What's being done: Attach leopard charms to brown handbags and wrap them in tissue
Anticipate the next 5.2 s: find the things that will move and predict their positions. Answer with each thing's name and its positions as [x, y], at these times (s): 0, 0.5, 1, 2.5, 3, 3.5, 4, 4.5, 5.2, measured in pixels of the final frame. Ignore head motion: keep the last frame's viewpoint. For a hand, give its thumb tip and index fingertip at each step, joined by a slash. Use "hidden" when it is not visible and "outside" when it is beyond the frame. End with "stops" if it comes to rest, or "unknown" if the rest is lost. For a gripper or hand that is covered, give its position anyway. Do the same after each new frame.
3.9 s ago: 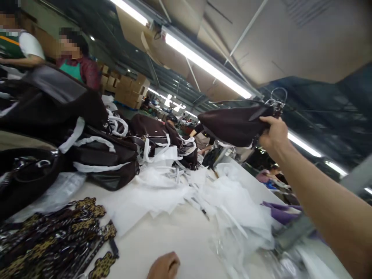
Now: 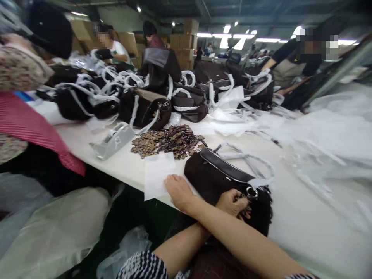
dark brown handbag: [227, 184] [221, 176] [231, 178] [232, 181] [230, 183] [227, 181] [230, 182] [228, 182] [225, 182]
leopard charm with braided cord: [246, 208] [245, 203] [244, 198] [238, 207] [230, 210] [222, 212] [227, 222] [216, 223] hidden
white tissue sheet: [159, 175] [197, 211] [224, 252] [248, 216] [247, 218] [236, 200] [233, 214] [231, 214] [230, 225]
left hand: [248, 199]/[243, 200] [241, 194]/[245, 196] [255, 194]/[247, 191] [237, 196]/[235, 193] [231, 206]/[239, 196] [209, 209]/[210, 203] [237, 197]/[233, 188] [239, 203]/[235, 201] [237, 207]/[236, 200]
right hand: [170, 196]/[164, 186] [226, 223]/[217, 219] [235, 211]/[231, 210] [249, 200]/[245, 195] [253, 197]/[245, 196] [245, 190]/[246, 191] [246, 193]/[245, 191] [259, 231]/[259, 206] [245, 199]/[240, 201]

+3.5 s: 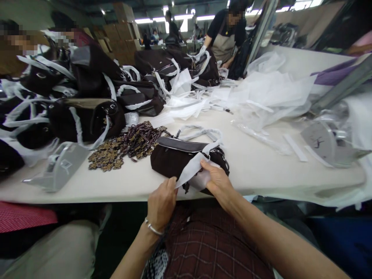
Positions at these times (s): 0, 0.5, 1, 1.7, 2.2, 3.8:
leopard charm with braided cord: [186, 187] [189, 193] [181, 198] hidden hidden hidden
white tissue sheet: [194, 171] [192, 184] [189, 185] [187, 194] [190, 176] [197, 172]
left hand: [175, 190]/[177, 184] [190, 169]/[191, 163] [195, 173]/[195, 172] [195, 177]/[195, 171] [199, 178]/[191, 168] [198, 171]/[194, 172]
right hand: [199, 161]/[202, 161] [199, 162]/[201, 161] [212, 188]/[209, 168] [197, 168]/[194, 171] [196, 170]/[191, 165] [199, 160]/[198, 159]

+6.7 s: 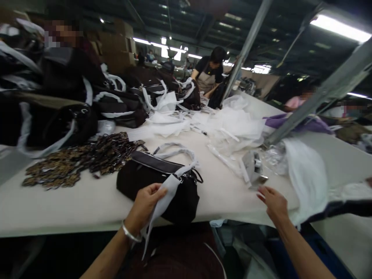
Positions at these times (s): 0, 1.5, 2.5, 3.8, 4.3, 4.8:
dark brown handbag: [156, 184] [146, 185] [154, 189] [151, 184] stops
white tissue sheet: [164, 197] [157, 209] [154, 216] [152, 214] [154, 213] [156, 213]
left hand: [167, 189]/[166, 189] [165, 195]/[166, 192] [152, 224]/[151, 208] [147, 223]/[146, 221] unknown

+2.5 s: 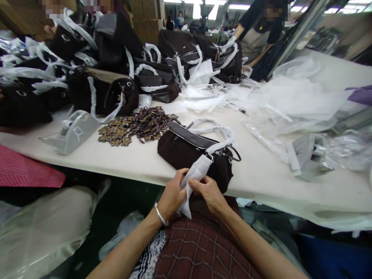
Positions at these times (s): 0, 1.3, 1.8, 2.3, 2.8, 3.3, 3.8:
left hand: [192, 184]/[190, 172] [186, 183]/[184, 182] unknown
right hand: [190, 180]/[190, 179] [221, 185]/[213, 179] [331, 158]/[328, 165] unknown

